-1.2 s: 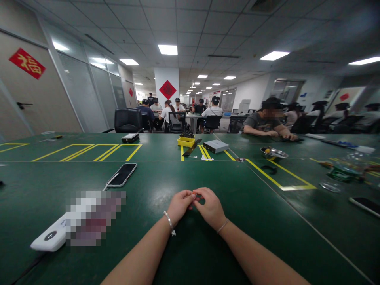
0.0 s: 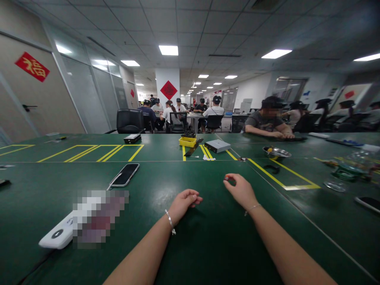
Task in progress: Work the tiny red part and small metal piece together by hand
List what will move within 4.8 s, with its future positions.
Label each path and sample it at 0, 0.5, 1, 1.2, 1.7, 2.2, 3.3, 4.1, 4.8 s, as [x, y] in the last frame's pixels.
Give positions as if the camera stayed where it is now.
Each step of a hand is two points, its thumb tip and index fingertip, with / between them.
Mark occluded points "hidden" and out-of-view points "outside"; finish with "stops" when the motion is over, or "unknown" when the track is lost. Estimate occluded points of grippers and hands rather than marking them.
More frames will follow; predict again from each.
tiny red plastic part: [240, 199] [277, 202] [311, 206] [311, 206] [311, 206] [311, 206] [311, 206] [250, 195] [201, 187]
small shiny metal piece: [236, 200] [274, 204] [310, 208] [310, 208] hidden hidden [199, 199] [196, 193] [195, 190]
left hand: [198, 196]/[199, 196] [197, 198]/[198, 196] [197, 202]/[199, 190] [200, 205]/[201, 191] [201, 206]/[203, 197] [200, 207]/[203, 199] [201, 196]/[203, 198] [196, 192]/[197, 191] [195, 191]/[198, 190]
right hand: [227, 181]/[226, 178] [303, 202]/[308, 202] [237, 186]/[234, 177] [206, 205]/[200, 193] [294, 192]/[308, 195] unknown

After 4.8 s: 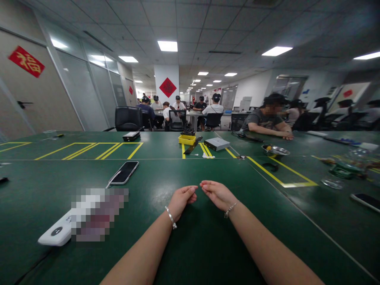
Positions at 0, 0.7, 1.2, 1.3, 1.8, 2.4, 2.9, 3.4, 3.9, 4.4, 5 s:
tiny red plastic part: [202, 184] [200, 191] [201, 192] [200, 192] [201, 192] [198, 189] [196, 189] [198, 189] [197, 189] [197, 189] [199, 191]
left hand: [195, 189]/[199, 188] [196, 193]/[195, 187] [189, 185]/[195, 192] [189, 185]/[195, 194] [198, 194]/[197, 190] [197, 194]/[197, 191] [195, 193]/[196, 190] [196, 193]/[196, 190] [196, 192]/[196, 189] [196, 194]/[198, 189] [199, 201]/[200, 189]
right hand: [204, 187]/[205, 183] [201, 194]/[201, 190] [202, 190]/[200, 190] [201, 192]/[200, 190] [201, 190]/[200, 189] [200, 190]/[196, 189] [200, 189]/[196, 188] [200, 190]/[197, 189] [201, 189]/[196, 188] [200, 190]/[197, 188] [201, 192]/[200, 191]

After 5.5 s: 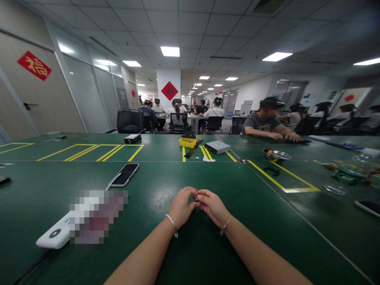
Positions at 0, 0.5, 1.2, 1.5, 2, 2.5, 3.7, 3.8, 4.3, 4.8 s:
tiny red plastic part: [197, 196] [197, 198] [196, 198] [196, 198] [197, 198] [203, 194] [302, 210] [309, 211] stops
small shiny metal piece: [194, 197] hidden hidden hidden hidden [202, 197] [301, 212] [308, 213] [308, 213] hidden
left hand: [196, 205]/[198, 197] [197, 206]/[198, 197] [195, 205]/[198, 198] [196, 205]/[199, 198] [197, 206]/[199, 199] [200, 206]/[199, 192] [199, 212]/[202, 205] [199, 209]/[202, 203] [203, 212]/[204, 201] [202, 214]/[204, 204]
right hand: [198, 197]/[199, 194] [197, 197]/[199, 195] [197, 197]/[198, 195] [197, 198]/[199, 195] [197, 198]/[200, 195] [202, 193]/[201, 191] [286, 194]/[285, 193] [259, 190]/[257, 186] [238, 193]/[237, 188] [303, 209]/[304, 210]

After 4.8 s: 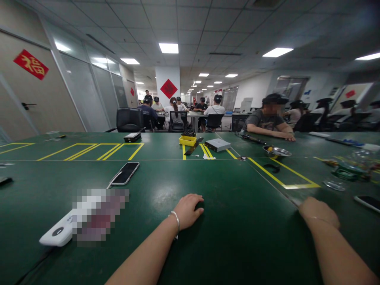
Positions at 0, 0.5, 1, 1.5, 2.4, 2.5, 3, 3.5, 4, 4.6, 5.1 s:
tiny red plastic part: [310, 206] [310, 206] [310, 206] hidden hidden hidden [203, 190] [204, 191] [200, 194] [199, 193] [195, 191]
left hand: [203, 211]/[205, 201] [203, 209]/[205, 201] [207, 200]/[209, 200] [194, 192]/[194, 189] [198, 197]/[199, 194] [197, 196]/[199, 191] [197, 198]/[198, 190] [197, 196]/[199, 189] [196, 198]/[197, 193] [197, 197]/[198, 195] [194, 195]/[194, 194]
right hand: [303, 205]/[304, 205] [289, 193]/[288, 191] [204, 204]/[199, 198] [291, 196]/[295, 194] [218, 183]/[217, 181] [208, 183]/[208, 181] [206, 188]/[203, 190] [206, 188]/[203, 190] [200, 191]/[199, 193] [201, 190]/[200, 192] [200, 190]/[194, 190]

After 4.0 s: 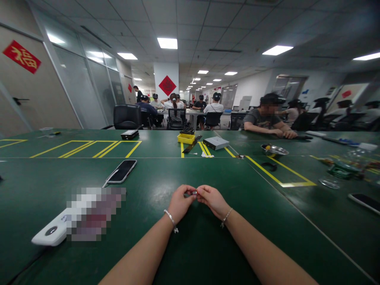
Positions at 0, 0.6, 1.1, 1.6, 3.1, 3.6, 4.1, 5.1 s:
left hand: [194, 196]/[195, 192] [195, 196]/[195, 193] [192, 194]/[192, 192] [198, 203]/[199, 192] [196, 197]/[196, 193] [198, 202]/[197, 197] [197, 203]/[197, 197] [199, 208]/[201, 200]
right hand: [198, 190]/[197, 192] [199, 188]/[198, 190] [197, 189]/[192, 189] [197, 193]/[196, 191] [229, 181]/[226, 180] [300, 198]/[299, 199] unknown

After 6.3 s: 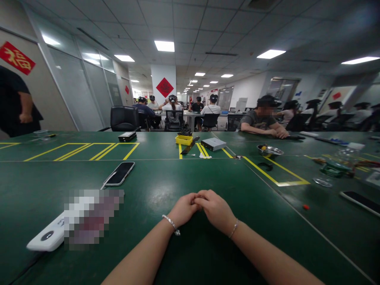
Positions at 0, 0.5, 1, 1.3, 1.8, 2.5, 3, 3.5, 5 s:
tiny red plastic part: [306, 207] [293, 201] [285, 196] [281, 194] hidden hidden [197, 192] stops
left hand: [202, 205]/[204, 202] [192, 191]/[194, 191] [192, 191]/[194, 192] [192, 191]/[194, 193] [193, 192]/[194, 193] [194, 191]/[195, 193] [197, 195]/[199, 192] [195, 194]/[196, 190] [197, 198]/[196, 195]
right hand: [202, 203]/[194, 201] [276, 192]/[278, 188] [291, 201]/[287, 202] [283, 198]/[281, 198] [270, 196]/[264, 191] [216, 186]/[216, 179] [200, 193]/[199, 190] stops

